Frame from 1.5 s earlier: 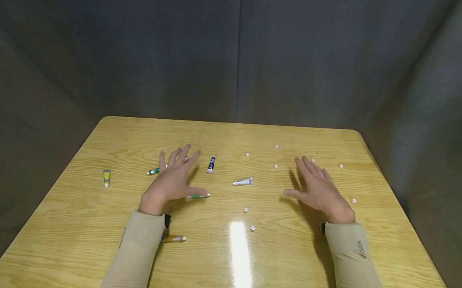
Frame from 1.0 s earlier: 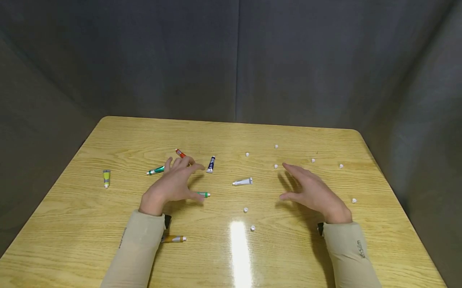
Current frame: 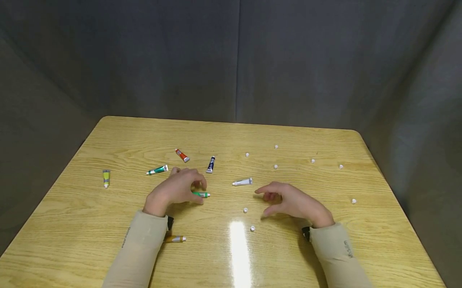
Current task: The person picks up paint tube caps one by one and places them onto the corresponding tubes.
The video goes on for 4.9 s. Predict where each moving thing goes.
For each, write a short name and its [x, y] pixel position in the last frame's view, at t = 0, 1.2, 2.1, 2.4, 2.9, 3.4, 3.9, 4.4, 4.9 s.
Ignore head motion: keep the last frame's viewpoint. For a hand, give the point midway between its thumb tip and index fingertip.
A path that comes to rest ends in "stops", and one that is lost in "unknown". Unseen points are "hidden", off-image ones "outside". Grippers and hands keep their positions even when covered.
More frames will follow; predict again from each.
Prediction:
light green paint tube: [201, 194] [204, 196] [207, 192] [209, 192] [211, 191] [215, 189] [219, 189] [223, 187] [228, 187]
small white cap: [245, 210] [245, 210] [250, 205] [255, 198] [260, 193] [262, 190] [262, 187] [261, 185] [257, 186]
left hand: [207, 194] [209, 195] [214, 193] [216, 193] [218, 192] [221, 189] [225, 189] [229, 187] [233, 187]
right hand: [259, 201] [245, 211] [251, 205] [256, 198] [260, 192] [260, 189] [261, 187] [258, 184] [254, 185]

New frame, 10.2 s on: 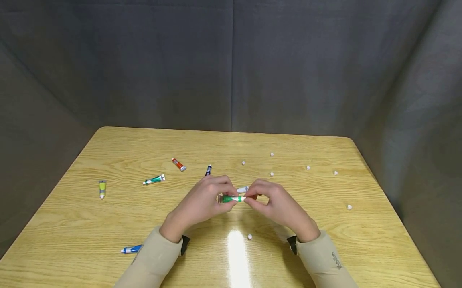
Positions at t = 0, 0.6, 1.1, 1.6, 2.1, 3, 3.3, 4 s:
light green paint tube: [232, 199] [231, 198] [231, 200] [232, 198] [232, 198] [222, 173] [216, 168] [216, 156]
small white cap: [244, 198] [245, 198] [244, 199] [244, 198] [243, 198] [233, 171] [226, 167] [224, 155]
left hand: [237, 197] [238, 197] [238, 198] [238, 198] [237, 196] [228, 173] [223, 168] [221, 158]
right hand: [244, 197] [244, 197] [244, 198] [244, 197] [244, 197] [249, 200] [250, 204] [254, 222]

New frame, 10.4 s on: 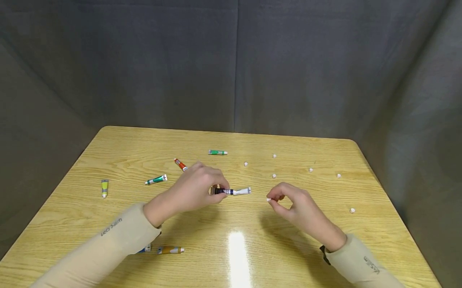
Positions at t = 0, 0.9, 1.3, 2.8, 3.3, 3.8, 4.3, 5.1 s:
dark navy paint tube: [224, 191] [240, 196] stops
small white cap: [269, 199] [256, 197] stops
left hand: [228, 191] [242, 195] [244, 197] stops
right hand: [268, 198] [256, 196] stops

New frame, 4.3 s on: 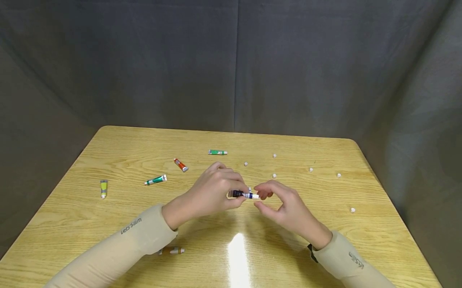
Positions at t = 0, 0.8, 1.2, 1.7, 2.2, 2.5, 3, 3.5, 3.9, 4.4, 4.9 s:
dark navy paint tube: [244, 194] [243, 197] [243, 196] [243, 195] [243, 194] [243, 194] [242, 193] [244, 190] [246, 186] [243, 182] [228, 170]
small white cap: [256, 197] [256, 198] [255, 197] [255, 196] [255, 196] [255, 195] [255, 194] [255, 190] [254, 186] [252, 182] [238, 170]
left hand: [246, 193] [246, 195] [246, 194] [246, 194] [245, 192] [246, 192] [246, 192] [246, 188] [245, 182] [243, 180] [232, 170]
right hand: [255, 194] [256, 197] [255, 196] [254, 194] [254, 194] [255, 194] [254, 193] [255, 190] [255, 187] [252, 183] [252, 174]

